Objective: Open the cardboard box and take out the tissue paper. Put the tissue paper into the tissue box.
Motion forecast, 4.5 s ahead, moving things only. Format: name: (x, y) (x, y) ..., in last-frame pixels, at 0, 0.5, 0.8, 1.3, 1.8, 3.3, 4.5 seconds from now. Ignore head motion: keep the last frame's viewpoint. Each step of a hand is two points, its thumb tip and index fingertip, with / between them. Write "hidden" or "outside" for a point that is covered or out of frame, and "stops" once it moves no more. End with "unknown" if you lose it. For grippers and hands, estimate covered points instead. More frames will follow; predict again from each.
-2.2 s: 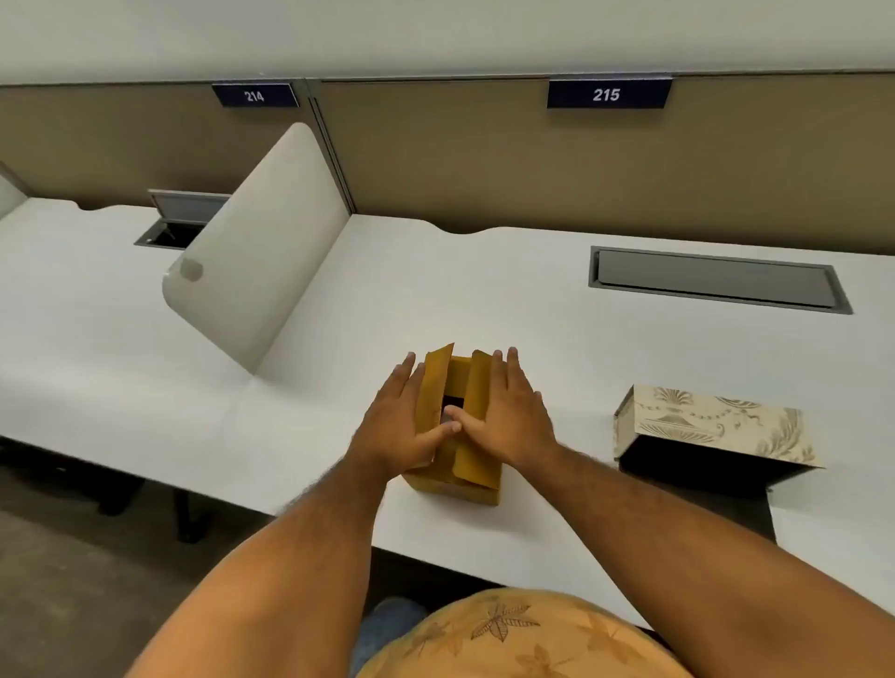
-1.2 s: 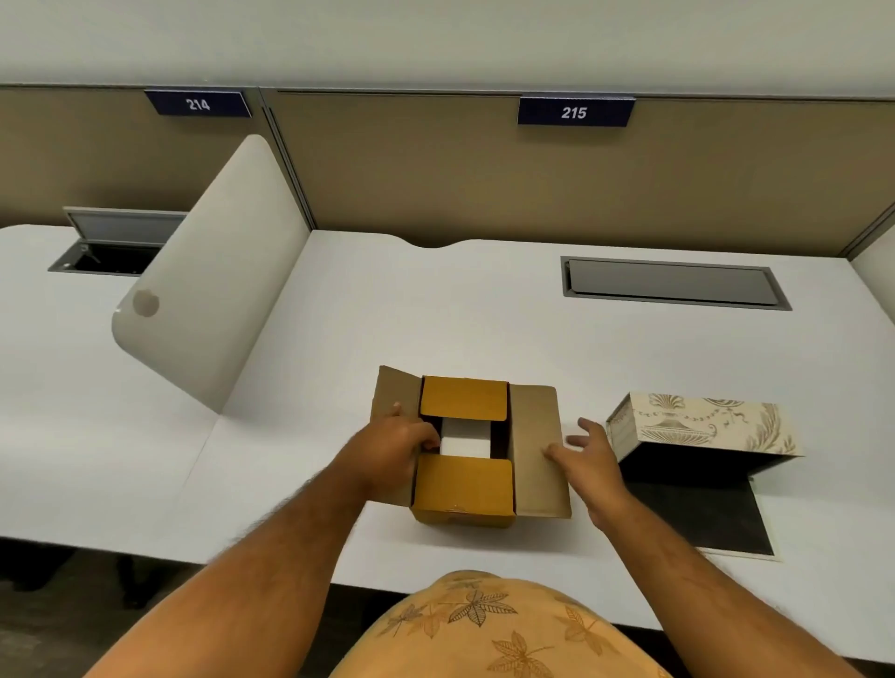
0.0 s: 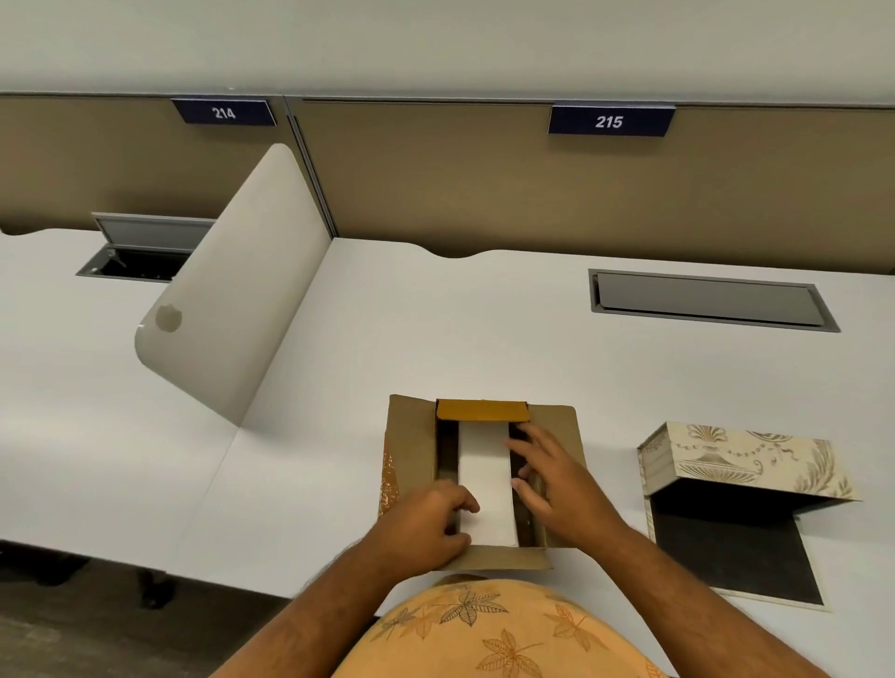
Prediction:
stack of white tissue paper: (485, 478) (483, 472) (479, 471) (481, 472) (480, 475) (486, 467) (545, 437)
left hand: (472, 532)/(479, 505) (491, 520)/(457, 438) (494, 482)/(458, 451) (487, 481)/(461, 455) (481, 474)/(470, 476) (507, 448)/(490, 412) (478, 407)/(488, 407)
right hand: (513, 479)/(504, 440) (502, 447)/(500, 402) (495, 439)/(499, 403) (477, 443)/(493, 454) (474, 438)/(498, 455) (484, 406)/(499, 393) (604, 447)/(620, 424)

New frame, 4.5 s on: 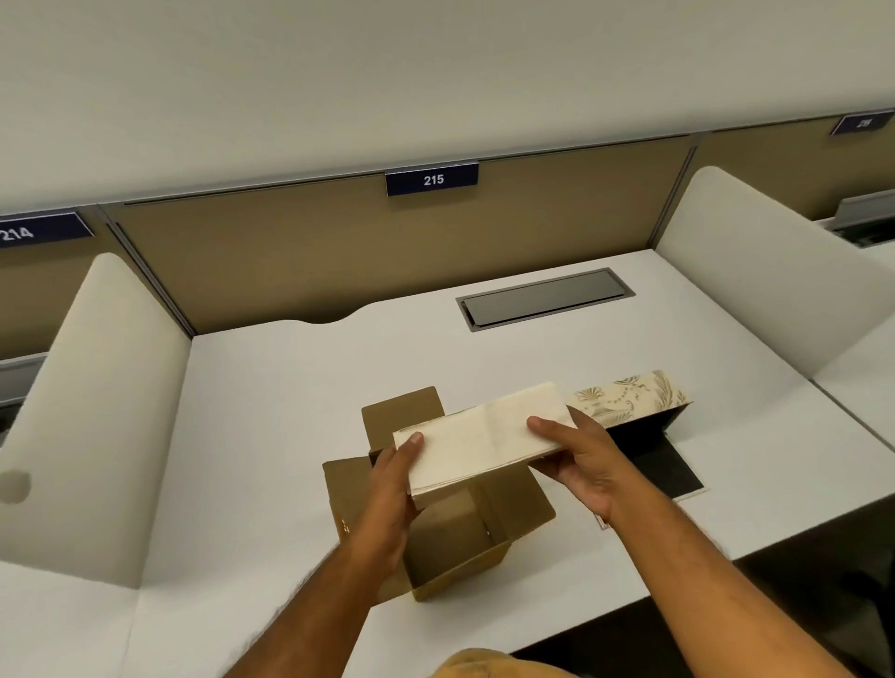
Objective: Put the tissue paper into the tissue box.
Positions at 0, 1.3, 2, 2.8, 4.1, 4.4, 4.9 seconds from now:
stack of white tissue paper: (484, 440) (698, 443) (676, 461) (676, 444) (657, 442) stops
left hand: (420, 439)/(426, 438) (629, 470)/(599, 441) (622, 477)/(604, 463) (605, 470)/(582, 459) (597, 464)/(564, 460) (598, 464)/(564, 460) (588, 456)/(565, 452)
right hand: (531, 428)/(533, 407) (707, 453)/(680, 428) (699, 471)/(678, 442) (683, 443)/(671, 432) (674, 431)/(667, 422) (675, 433)/(666, 425) (681, 422)/(670, 417)

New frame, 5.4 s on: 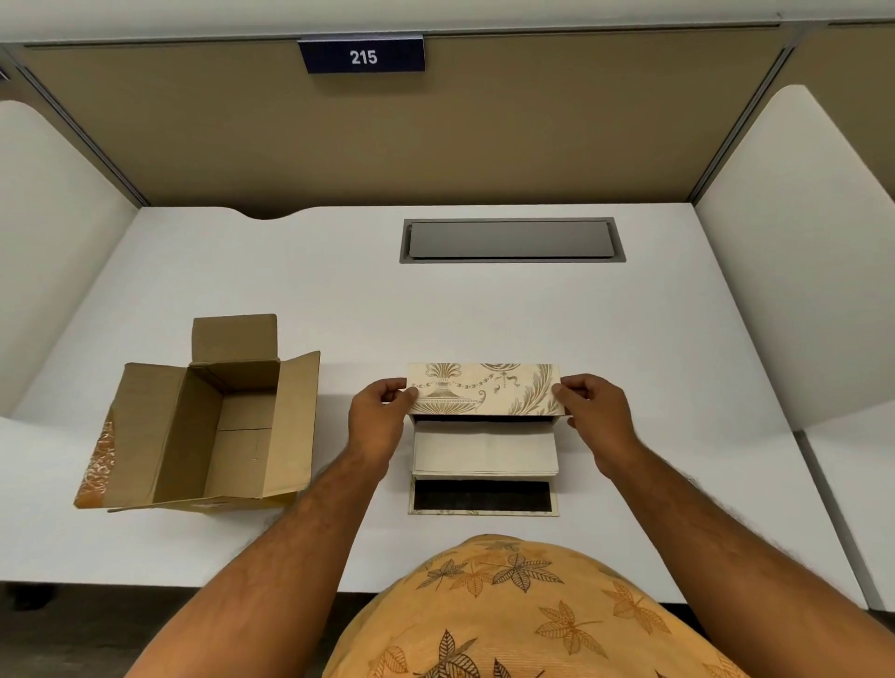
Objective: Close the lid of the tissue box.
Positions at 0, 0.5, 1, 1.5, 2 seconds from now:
cream patterned tissue box: (485, 405) (484, 418) (482, 441) (482, 463) (483, 471)
left hand: (409, 391)/(406, 385) (405, 413)/(402, 406) (404, 464)/(396, 461) (401, 517)/(401, 505) (405, 527)/(399, 518)
right hand: (557, 390)/(557, 386) (560, 415)/(564, 410) (560, 462)/(571, 459) (567, 515)/(580, 510) (562, 523)/(570, 517)

